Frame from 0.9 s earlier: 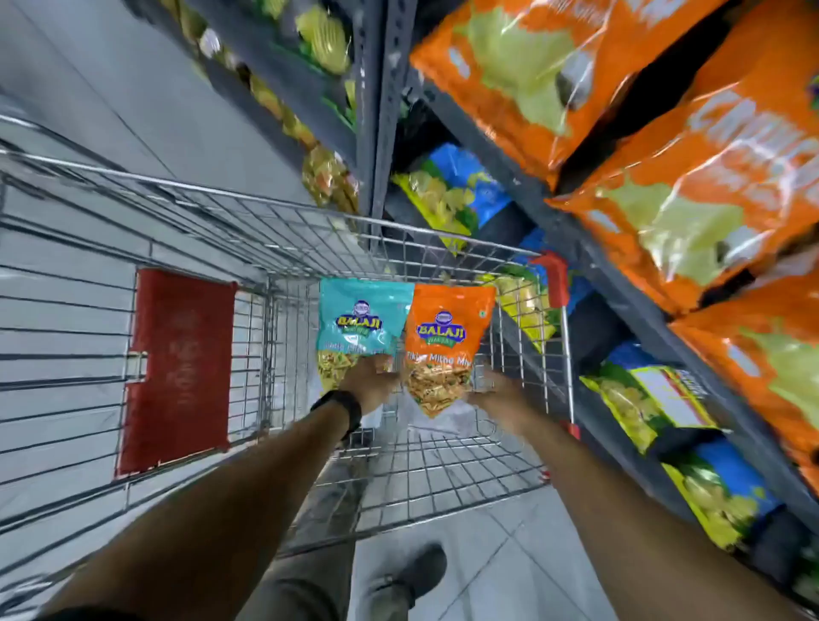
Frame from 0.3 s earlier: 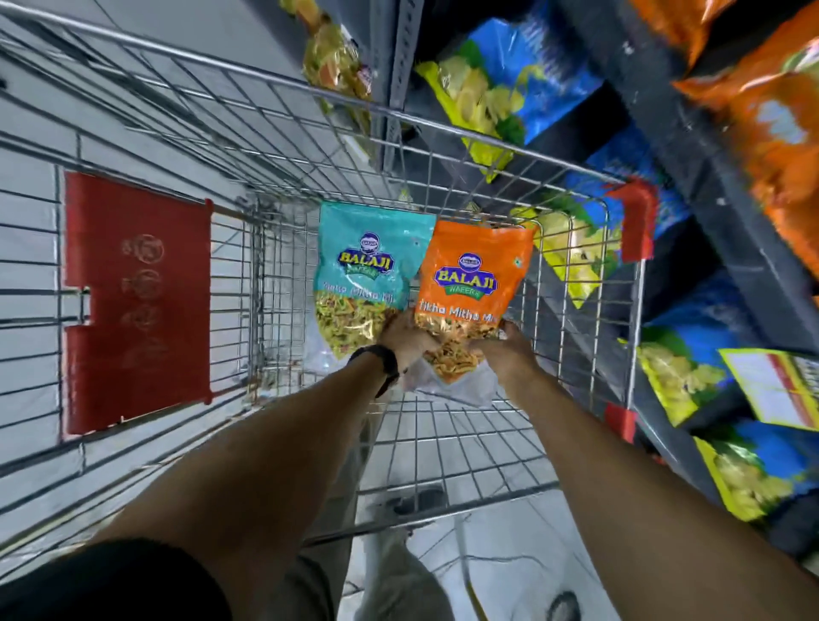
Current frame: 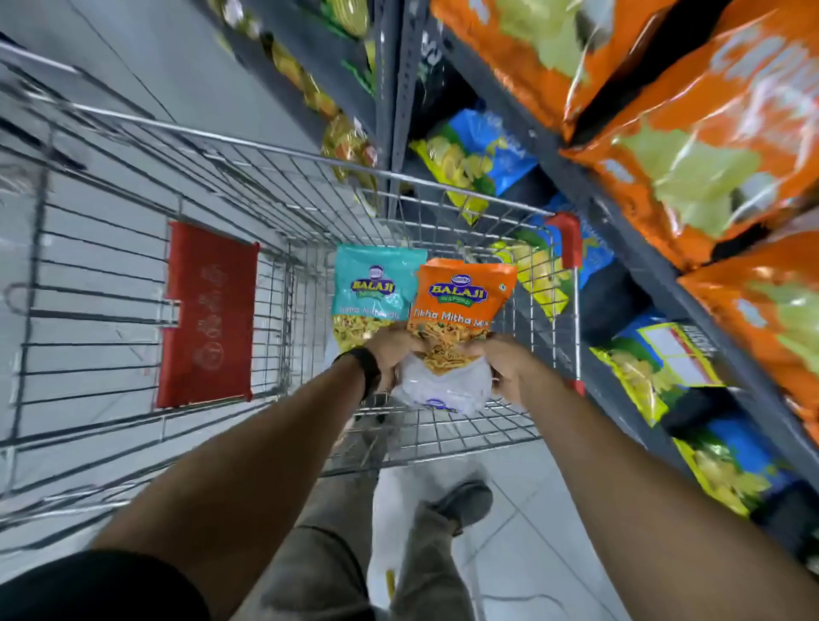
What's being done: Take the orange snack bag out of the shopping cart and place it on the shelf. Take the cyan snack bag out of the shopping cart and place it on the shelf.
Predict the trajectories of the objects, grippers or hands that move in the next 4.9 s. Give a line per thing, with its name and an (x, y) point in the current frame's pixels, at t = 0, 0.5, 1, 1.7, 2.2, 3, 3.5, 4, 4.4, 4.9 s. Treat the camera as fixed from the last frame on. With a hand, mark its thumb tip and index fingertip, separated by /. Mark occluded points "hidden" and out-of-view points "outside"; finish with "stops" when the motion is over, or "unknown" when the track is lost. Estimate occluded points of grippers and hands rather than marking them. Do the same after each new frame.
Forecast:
orange Balaji Tikha Mitha Mix bag: (453, 333) (711, 272) hidden hidden hidden hidden hidden hidden hidden hidden
cyan Balaji Khatta Mitha Mix bag: (372, 297) (372, 297) (372, 297) (372, 297) (372, 297) (370, 307) (370, 328) (432, 339) hidden hidden
left hand: (436, 350)/(434, 336) (687, 457)/(658, 297) unknown
right hand: (449, 352)/(456, 344) (760, 471)/outside unknown

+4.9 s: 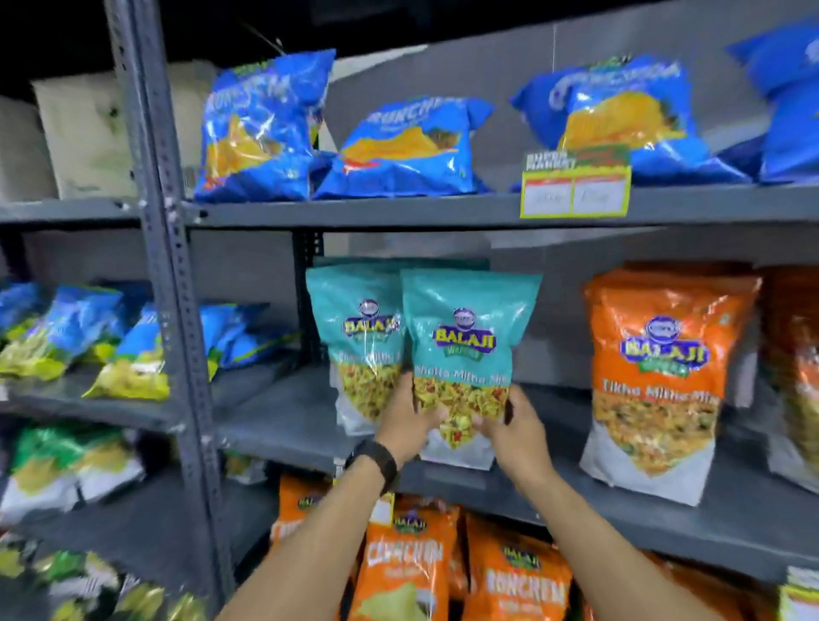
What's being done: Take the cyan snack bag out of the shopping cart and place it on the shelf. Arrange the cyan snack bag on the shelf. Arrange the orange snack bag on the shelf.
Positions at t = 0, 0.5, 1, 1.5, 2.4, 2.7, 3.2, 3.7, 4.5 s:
orange Balaji Tikha Mitha Mix bag: (662, 382) (662, 382) (662, 382) (662, 382) (662, 382) (662, 382) (662, 382) (630, 375) (665, 384)
cyan Balaji Khatta Mitha Mix bag: (463, 365) (448, 352) (406, 351) (407, 350) (421, 352) (418, 353) stops
cyan Balaji Khatta Mitha Mix bag: (362, 346) (341, 326) (296, 338) (301, 342) (317, 345) (318, 345) (315, 356) stops
orange Balaji Tikha Mitha Mix bag: (796, 382) (796, 382) (796, 382) (796, 382) (796, 382) (796, 382) (796, 382) outside outside
left hand: (450, 406)/(427, 369) (406, 406)/(335, 346) (333, 405)/(276, 340) (335, 414)/(279, 348) (328, 410)/(275, 350) (332, 412)/(277, 350) (429, 397)/(394, 344) (766, 480)/(627, 377) (815, 490)/(718, 387)
right hand: (472, 417)/(483, 382) (394, 428)/(474, 364) (348, 436)/(417, 367) (360, 429)/(404, 364) (371, 430)/(413, 366) (364, 426)/(412, 364) (513, 396)/(560, 337) (798, 464)/outside outside

